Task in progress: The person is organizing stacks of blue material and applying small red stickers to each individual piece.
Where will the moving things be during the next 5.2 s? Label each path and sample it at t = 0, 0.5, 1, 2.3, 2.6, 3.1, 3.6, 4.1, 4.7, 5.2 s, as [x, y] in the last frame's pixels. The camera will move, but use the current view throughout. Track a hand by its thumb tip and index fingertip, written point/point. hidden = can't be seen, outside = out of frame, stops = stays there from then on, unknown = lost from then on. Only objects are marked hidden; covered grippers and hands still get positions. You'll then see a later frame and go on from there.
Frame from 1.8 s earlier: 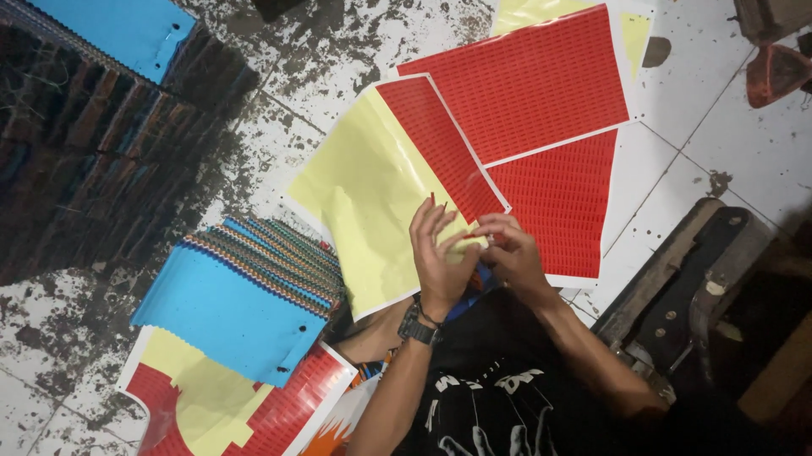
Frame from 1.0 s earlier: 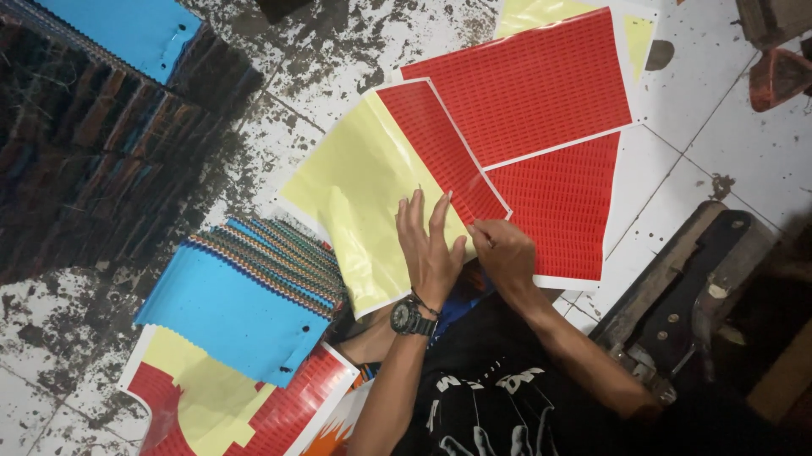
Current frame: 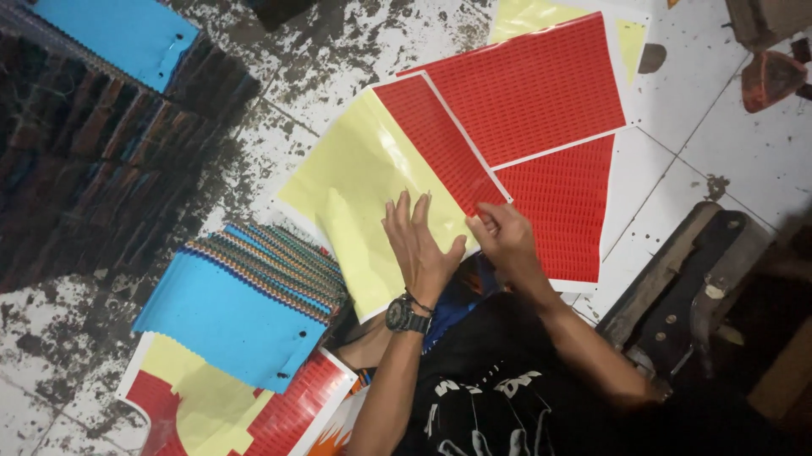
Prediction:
small red sticker: hidden hidden hidden hidden hidden [184, 388] [178, 377] [140, 375] [140, 370] [150, 370]
left hand: [462, 238]/[424, 194] [464, 240]/[429, 196] [428, 223]/[397, 201] [348, 237]/[330, 216] [256, 334]/[249, 293] [169, 411]/[189, 381] [153, 398]/[188, 369] [125, 418]/[150, 369] [127, 410]/[146, 360] [113, 409]/[159, 363]
right hand: [468, 221]/[477, 208] [463, 224]/[470, 212] [454, 249]/[459, 240] [399, 285]/[401, 264] [340, 335]/[328, 326] [226, 356]/[213, 354] [207, 342]/[204, 343] [222, 430]/[217, 424] [211, 438]/[216, 424] [182, 345]/[172, 344]

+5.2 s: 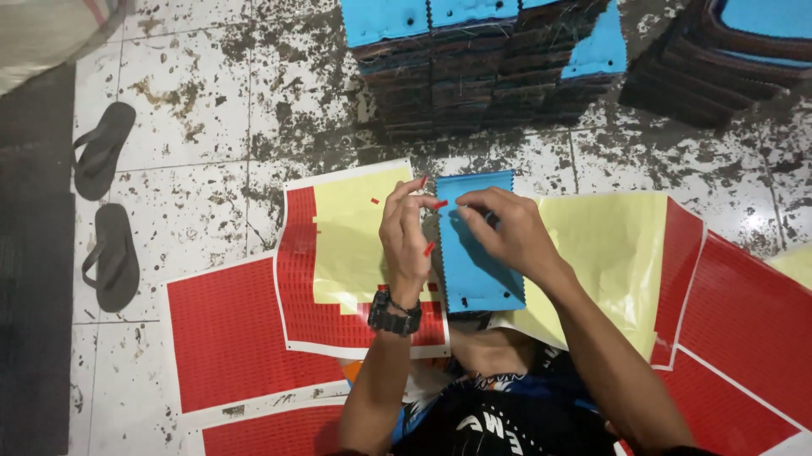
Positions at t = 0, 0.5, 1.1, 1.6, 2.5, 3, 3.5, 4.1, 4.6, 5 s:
small red sticker: [440, 204] [455, 188] [445, 183] [446, 182] hidden hidden hidden hidden hidden hidden
small red sticker: hidden hidden hidden hidden [433, 194] [448, 184] [450, 181] [449, 180] hidden hidden
left hand: [408, 201]/[438, 205] [431, 204]/[423, 185] [441, 206]/[439, 190] [440, 216]/[446, 187] [421, 209]/[421, 171] [429, 199]/[428, 179] [437, 206]/[443, 186] [428, 202]/[433, 173] [426, 214]/[420, 166] [429, 212]/[434, 173]
right hand: [462, 211]/[459, 205] [464, 192]/[458, 188] [458, 188]/[454, 186] [481, 176]/[472, 159] [456, 203]/[453, 195] [458, 188]/[453, 186] [458, 186]/[456, 186] [470, 172]/[474, 181] [458, 199]/[452, 194] [455, 205]/[452, 205]

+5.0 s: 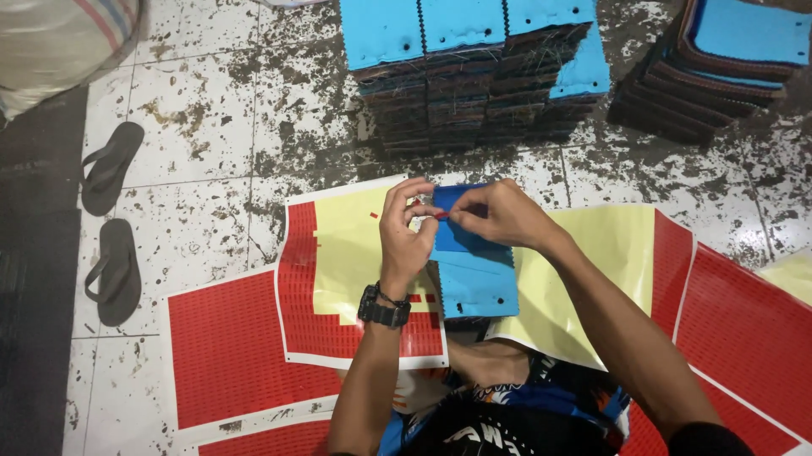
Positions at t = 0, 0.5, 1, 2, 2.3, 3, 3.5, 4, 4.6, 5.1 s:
small red sticker: [440, 214] [445, 195] [445, 192] hidden hidden hidden hidden hidden hidden hidden
small red sticker: hidden hidden hidden [439, 221] [444, 222] [445, 195] [447, 194] [445, 193] hidden hidden
small red sticker: hidden hidden hidden hidden hidden hidden hidden hidden [437, 240] [455, 208]
left hand: [428, 224]/[432, 188] [436, 214]/[436, 211] [434, 219]/[441, 201] [419, 221]/[413, 186] [424, 220]/[423, 187] [439, 219]/[438, 215] [437, 223]/[445, 201] [432, 220]/[439, 198] [450, 188]/[448, 165] [409, 189]/[409, 179]
right hand: [452, 218]/[450, 218] [455, 199]/[451, 197] [453, 201]/[456, 195] [454, 220]/[448, 216] [456, 222]/[452, 223] [457, 197]/[453, 197] [453, 200]/[455, 201] [468, 193]/[474, 196] [452, 241]/[441, 233] [464, 212]/[460, 212]

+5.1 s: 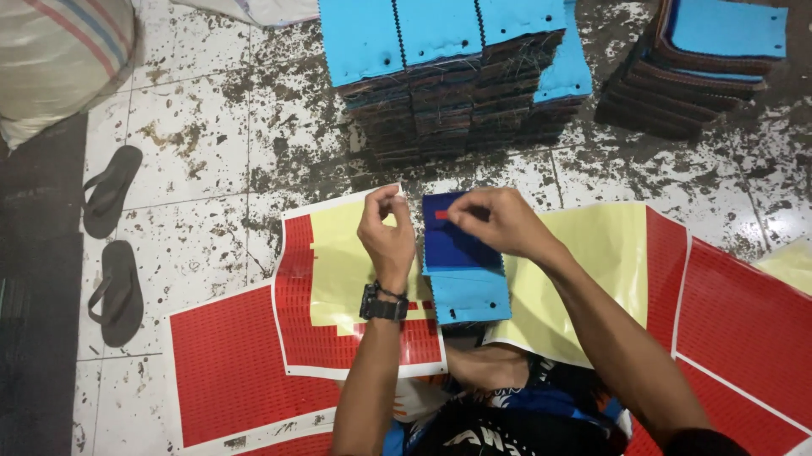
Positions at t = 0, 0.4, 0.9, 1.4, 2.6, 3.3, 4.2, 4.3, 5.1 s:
left hand: [396, 199]/[396, 189] [426, 221]/[427, 218] [425, 225]/[431, 208] [426, 225]/[433, 207] [380, 192]/[403, 170] [426, 222]/[426, 218] [423, 226]/[432, 206] [425, 226]/[435, 206] [428, 223]/[439, 223]
right hand: [450, 219]/[447, 218] [441, 207]/[436, 206] [441, 208]/[438, 207] [455, 198]/[453, 191] [434, 250]/[429, 240] [446, 208]/[443, 207] [463, 204]/[459, 184] [461, 201]/[461, 195] [467, 284]/[450, 249]

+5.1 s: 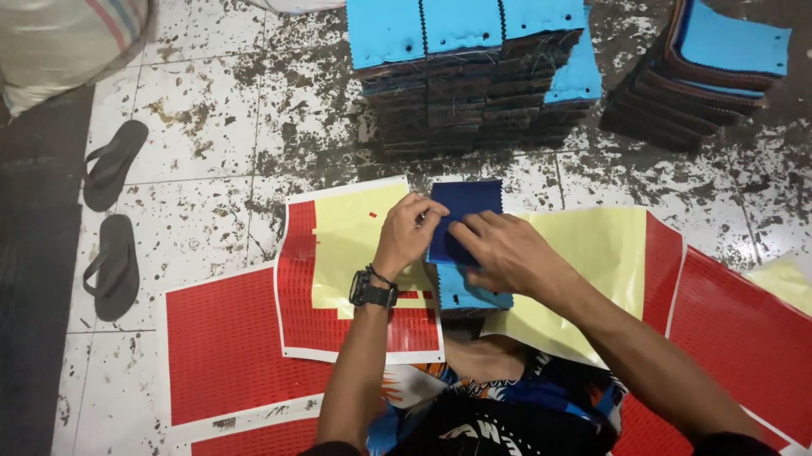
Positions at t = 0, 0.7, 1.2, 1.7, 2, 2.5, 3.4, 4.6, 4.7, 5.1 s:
left hand: [437, 207]/[447, 209] [440, 222]/[449, 202] [441, 218]/[450, 200] [614, 311]/[631, 302] [637, 348]/[656, 319] [614, 355]/[642, 335] [611, 352]/[633, 329] [616, 343]/[638, 311] [617, 342]/[641, 314] [622, 344]/[649, 315]
right hand: [471, 270]/[457, 234] [494, 312]/[490, 309] [475, 319]/[475, 321] [661, 296]/[670, 269] [637, 340]/[636, 335] [619, 344]/[631, 342] stops

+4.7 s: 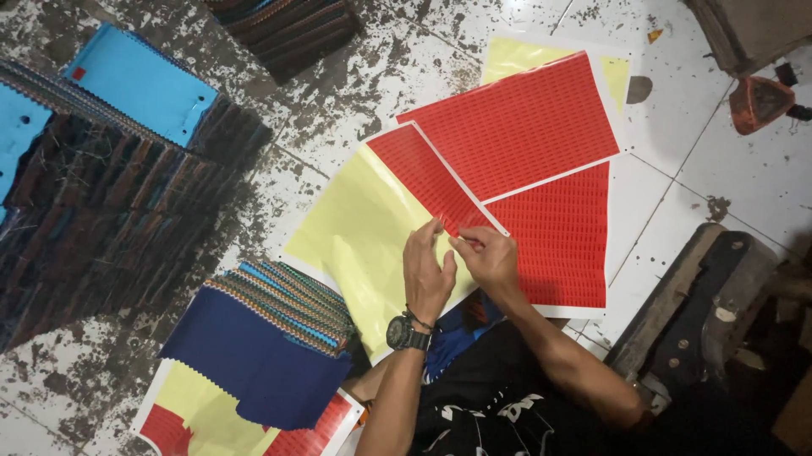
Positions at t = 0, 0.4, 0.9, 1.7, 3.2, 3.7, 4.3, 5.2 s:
yellow backing sheet with red stickers: [387, 228] [386, 229] [391, 225] [391, 225] [391, 225] [391, 224] [400, 216] [400, 216]
left hand: [450, 251]/[437, 221] [452, 252]/[439, 219] [443, 240]/[400, 214] [465, 247]/[417, 213] [421, 226]/[379, 198] [436, 239]/[399, 202] [339, 243]/[358, 221] [174, 436]/[163, 403]
right hand: [451, 243]/[459, 231] [453, 241]/[461, 230] [457, 236]/[463, 219] [455, 249]/[457, 233] [447, 217]/[458, 205] [444, 218]/[447, 214] [404, 254]/[407, 231] [227, 374]/[225, 370]

